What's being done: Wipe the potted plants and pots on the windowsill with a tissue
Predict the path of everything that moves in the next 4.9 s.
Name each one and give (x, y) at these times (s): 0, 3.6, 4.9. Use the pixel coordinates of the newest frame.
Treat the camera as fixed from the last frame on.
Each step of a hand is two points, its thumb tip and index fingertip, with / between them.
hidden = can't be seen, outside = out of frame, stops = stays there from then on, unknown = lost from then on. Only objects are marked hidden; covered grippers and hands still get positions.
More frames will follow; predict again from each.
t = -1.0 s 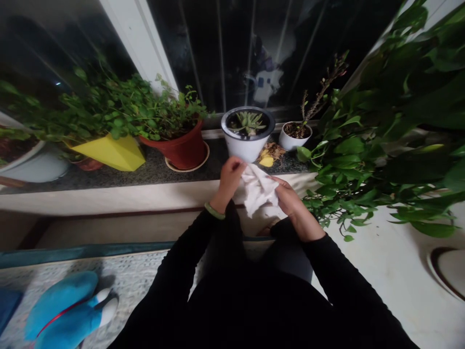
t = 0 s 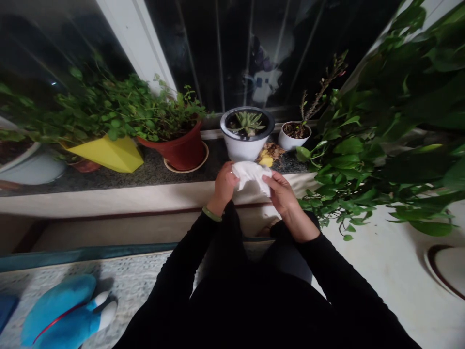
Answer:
white tissue: (251, 174) (246, 157) (252, 175)
right hand: (261, 175)/(265, 174) (247, 153)/(251, 153) (255, 169)/(256, 169)

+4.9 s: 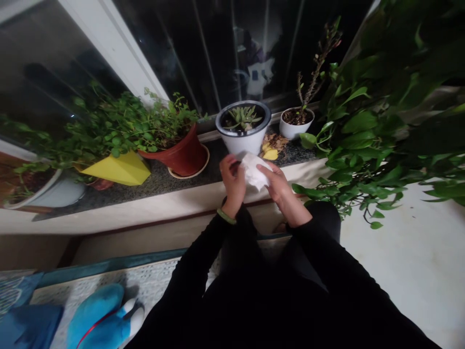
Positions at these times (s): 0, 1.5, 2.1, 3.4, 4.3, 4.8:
white tissue: (254, 172) (265, 142) (259, 150) (253, 160) (255, 154) (257, 150)
left hand: (245, 163)/(239, 158) (231, 128)/(228, 136) stops
right hand: (256, 165)/(258, 165) (260, 129)/(263, 137) (253, 139)/(259, 144) (252, 148)/(259, 150) unknown

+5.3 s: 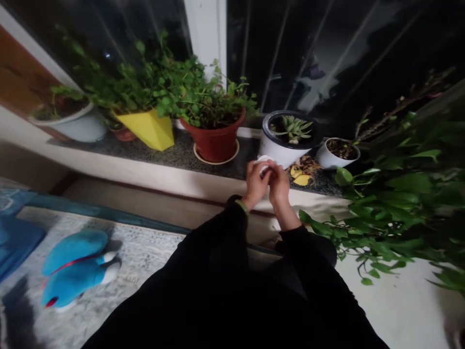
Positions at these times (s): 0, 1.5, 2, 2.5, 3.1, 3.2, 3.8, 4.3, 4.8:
white tissue: (264, 163) (213, 152) (220, 126) (218, 126) (203, 132) (207, 135) (205, 130) (193, 122) (237, 141)
left hand: (268, 171)/(269, 166) (218, 158)/(222, 154) (222, 136)/(225, 132) (223, 137)/(227, 135) (197, 137)/(202, 135) (198, 137)/(204, 133) (196, 128)/(202, 123) (188, 122)/(193, 118) (233, 153)/(238, 143)

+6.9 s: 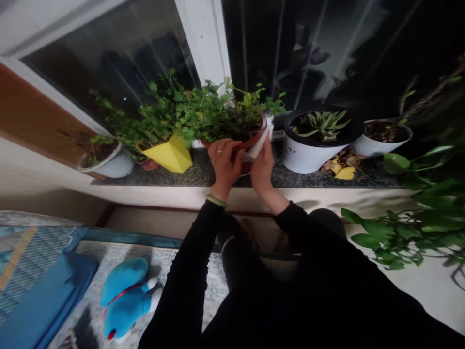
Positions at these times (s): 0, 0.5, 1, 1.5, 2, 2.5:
white tissue: (262, 139) (252, 145) (243, 152) (234, 159) (224, 159) (243, 151)
left hand: (243, 149)/(240, 144) (244, 149)/(238, 144) (242, 149)/(235, 144) (238, 159)/(233, 147) (225, 167)/(226, 162) (254, 164)/(251, 154)

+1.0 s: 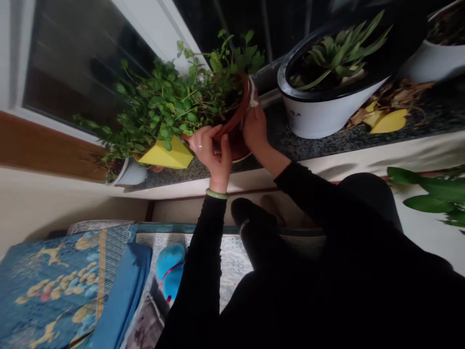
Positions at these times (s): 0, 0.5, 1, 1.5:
white tissue: (231, 135) (222, 146) (212, 149) (233, 133)
left hand: (224, 134)/(220, 128) (219, 150)/(214, 135) (214, 159)/(216, 151) (248, 145)/(245, 133)

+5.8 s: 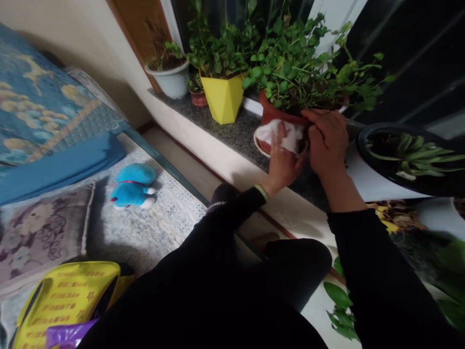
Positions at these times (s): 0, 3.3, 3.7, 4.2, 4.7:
white tissue: (279, 135) hidden hidden (270, 128) (267, 128)
right hand: (310, 126)/(294, 109) (310, 132)/(299, 112) (310, 129)/(297, 113) (309, 128)/(298, 111) (310, 156)/(302, 144)

